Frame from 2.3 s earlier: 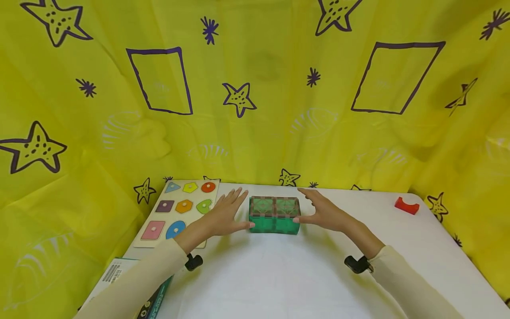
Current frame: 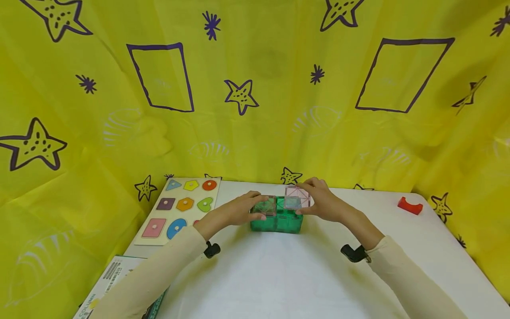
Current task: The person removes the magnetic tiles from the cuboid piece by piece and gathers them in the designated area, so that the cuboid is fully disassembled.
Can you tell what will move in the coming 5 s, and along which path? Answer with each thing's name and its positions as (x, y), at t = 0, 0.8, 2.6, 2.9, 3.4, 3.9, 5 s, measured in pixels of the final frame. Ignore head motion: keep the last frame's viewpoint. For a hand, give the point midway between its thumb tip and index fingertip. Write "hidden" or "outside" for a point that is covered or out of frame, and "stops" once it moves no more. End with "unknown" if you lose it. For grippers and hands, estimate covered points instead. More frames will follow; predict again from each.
pink square magnetic tile: (297, 198) (345, 196) (367, 202) stops
right hand: (300, 200) (349, 196) (374, 204) (345, 198) (306, 198) (302, 204) (313, 216)

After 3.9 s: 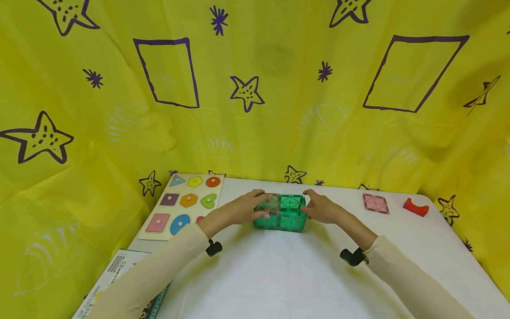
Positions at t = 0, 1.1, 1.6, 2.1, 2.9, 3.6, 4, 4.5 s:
green square magnetic tile: (304, 214) (312, 216) (312, 217) (314, 216) (345, 199) stops
right hand: (306, 203) (317, 215) (320, 218) (321, 216) (355, 199) (356, 202) (357, 203) (345, 196)

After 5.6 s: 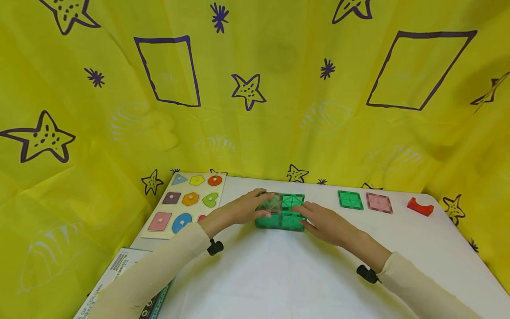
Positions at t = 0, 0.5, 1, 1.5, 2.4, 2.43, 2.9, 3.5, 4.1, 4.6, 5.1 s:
green square magnetic tile: (292, 222) (292, 223) (292, 223) (293, 221) (327, 185) (329, 185) (331, 188) (326, 195) stops
right hand: (300, 218) (299, 222) (299, 223) (300, 220) (338, 181) (339, 181) (342, 183) (338, 192) (337, 195) (335, 201) (318, 185)

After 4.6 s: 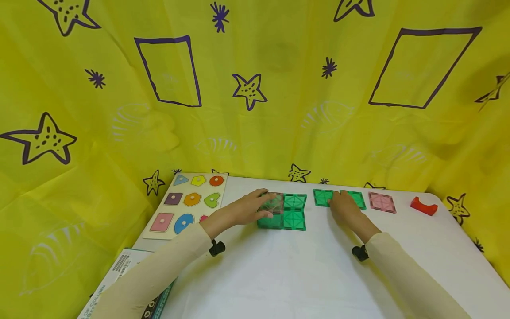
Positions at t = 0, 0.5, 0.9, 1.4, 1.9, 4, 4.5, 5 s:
green square magnetic tile: (295, 201) (295, 201) (295, 201) (293, 202) (295, 199) hidden hidden (391, 226)
right hand: (337, 200) (320, 185) (299, 195) stops

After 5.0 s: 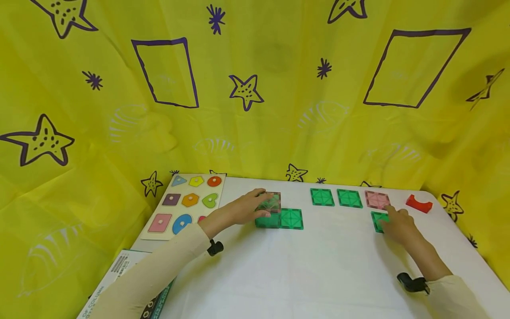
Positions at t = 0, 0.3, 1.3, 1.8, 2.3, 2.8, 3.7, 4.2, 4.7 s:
green square magnetic tile: (292, 219) (292, 219) (291, 218) (292, 218) (299, 218) (324, 218) (356, 220) stops

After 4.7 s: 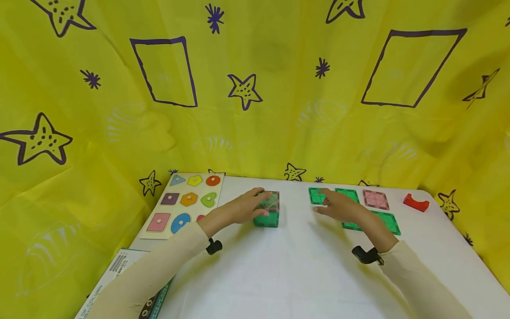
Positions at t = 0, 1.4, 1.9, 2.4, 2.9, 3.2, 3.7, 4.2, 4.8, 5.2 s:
pink square magnetic tile: (268, 201) (268, 201) (268, 201) (277, 203) (285, 202) (303, 201) (326, 214) (325, 216) stops
right hand: (319, 202) (274, 201) (277, 201) (284, 203) (292, 202) (310, 202) (331, 214) (332, 217) stops

